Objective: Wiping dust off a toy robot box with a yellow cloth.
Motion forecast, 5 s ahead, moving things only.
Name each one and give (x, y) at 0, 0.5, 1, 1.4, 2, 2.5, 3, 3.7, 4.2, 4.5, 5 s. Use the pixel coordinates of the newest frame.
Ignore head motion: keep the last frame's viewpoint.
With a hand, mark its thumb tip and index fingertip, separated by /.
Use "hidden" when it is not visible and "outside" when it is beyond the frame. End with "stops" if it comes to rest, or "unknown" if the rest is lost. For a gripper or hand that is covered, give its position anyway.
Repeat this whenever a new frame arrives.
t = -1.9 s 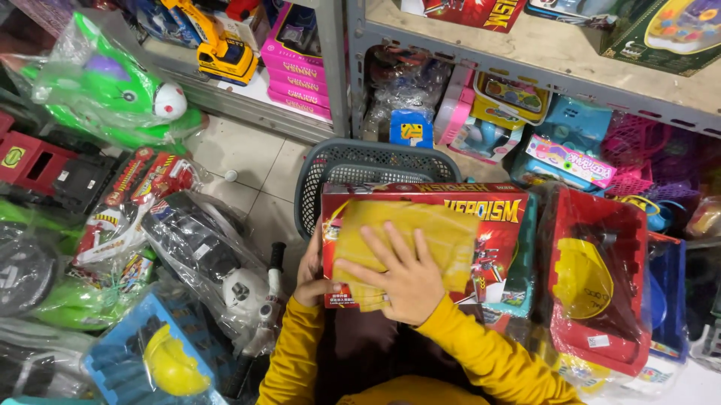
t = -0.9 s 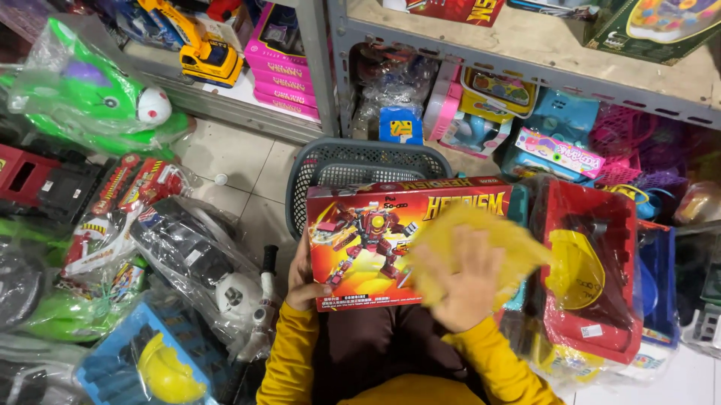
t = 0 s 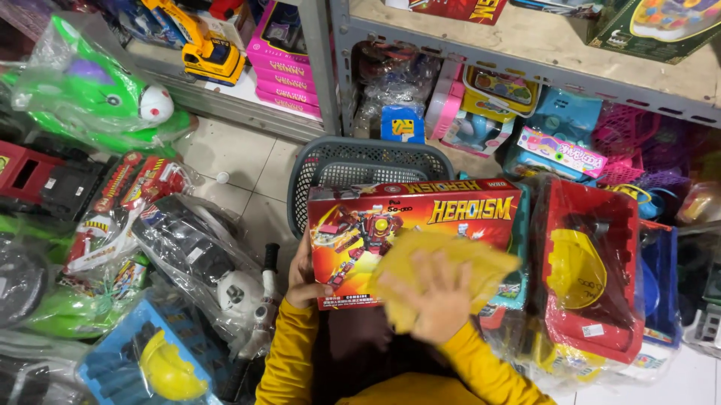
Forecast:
yellow cloth: (442, 276) (486, 222) (390, 230) (420, 224) (478, 262) (413, 286) (461, 257) (435, 244) (398, 220) (430, 228) (412, 290)
right hand: (398, 302)/(392, 269) (426, 242)/(436, 199) (343, 278)/(319, 231) (367, 261)/(353, 216) (427, 281)/(435, 245) (377, 326)/(359, 288) (416, 274)/(421, 233) (408, 249)/(433, 208) (329, 273)/(317, 228) (366, 266)/(346, 233) (377, 323)/(352, 298)

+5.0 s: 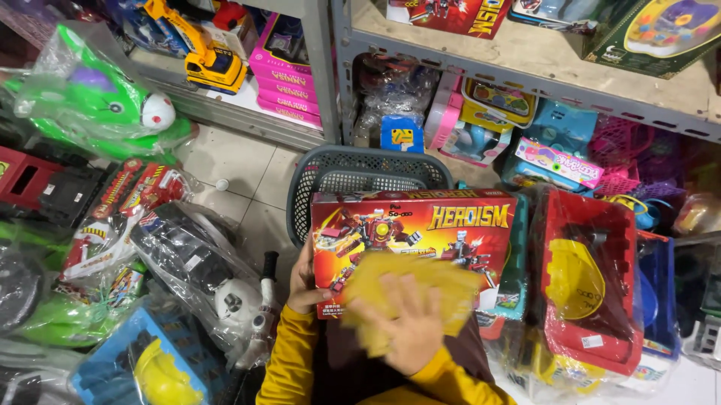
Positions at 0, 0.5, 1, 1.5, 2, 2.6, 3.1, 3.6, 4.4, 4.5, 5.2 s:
yellow cloth: (410, 297) (472, 273) (478, 233) (359, 250) (408, 269) (446, 283) (475, 273) (446, 273) (413, 226) (404, 225) (383, 292)
right hand: (375, 331)/(350, 306) (427, 286)/(436, 252) (406, 269)/(395, 235) (339, 275)/(312, 243) (382, 300)/(358, 265) (404, 310)/(402, 269) (405, 303)/(402, 272) (408, 291)/(409, 260) (371, 268)/(341, 228) (352, 265)/(331, 225) (367, 329)/(330, 292)

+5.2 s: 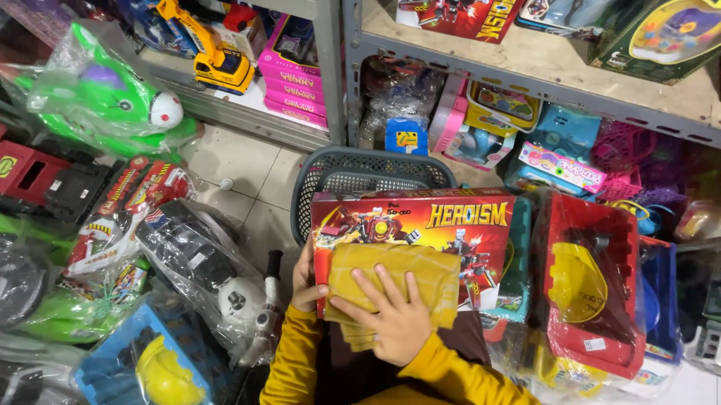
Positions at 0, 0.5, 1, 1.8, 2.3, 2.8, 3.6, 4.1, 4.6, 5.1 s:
yellow cloth: (391, 290) (441, 290) (503, 274) (453, 264) (495, 229) (375, 255) (390, 311) (464, 268) (440, 295) (505, 247)
right hand: (375, 327)/(340, 289) (409, 328)/(387, 287) (438, 296)/(442, 261) (423, 276)/(411, 240) (421, 255)/(419, 214) (384, 262)/(348, 238) (365, 336)/(340, 309) (401, 304)/(386, 265) (414, 312)/(402, 279) (438, 272)/(443, 231)

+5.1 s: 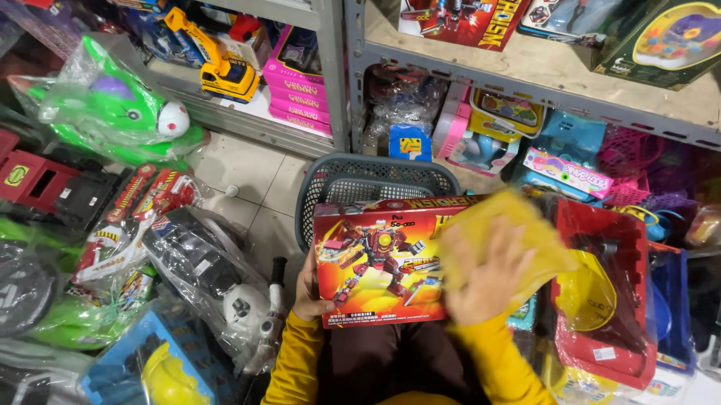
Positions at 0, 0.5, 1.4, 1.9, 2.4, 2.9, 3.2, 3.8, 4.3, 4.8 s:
yellow cloth: (502, 250) (481, 245) (438, 227) (471, 265) (441, 290) (390, 297) (454, 286) (481, 230) (372, 240) (493, 224)
right hand: (436, 275)/(440, 234) (430, 251)/(442, 211) (394, 262)/(375, 222) (430, 282)/(420, 250) (407, 334)/(379, 301) (371, 324)/(344, 289) (416, 303)/(415, 269) (423, 250)/(422, 214) (356, 276)/(320, 241) (434, 252)/(431, 214)

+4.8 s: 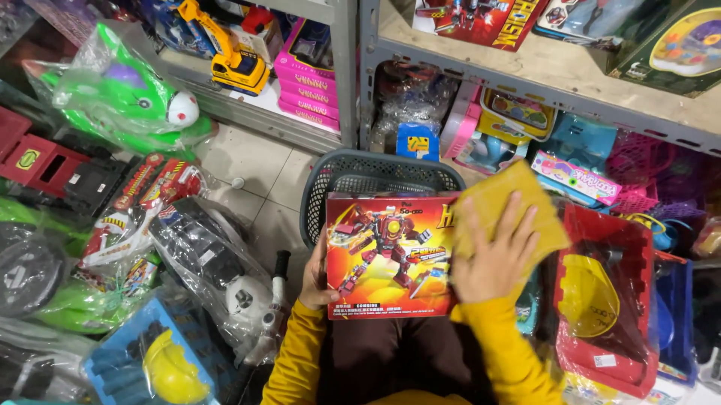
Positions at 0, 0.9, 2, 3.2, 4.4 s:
red Heroism toy robot box: (426, 255) (420, 255) (416, 248) (464, 154) outside
yellow cloth: (507, 225) (422, 267) (496, 259) (489, 270) (489, 270)
left hand: (336, 292)/(331, 222) (336, 296)/(329, 225) (333, 286)/(327, 219) (394, 213)/(389, 171) (424, 10)/outside
right hand: (444, 251)/(444, 213) (383, 303)/(359, 267) (444, 274)/(449, 241) (535, 215)/(524, 195) (500, 44)/(554, 2)

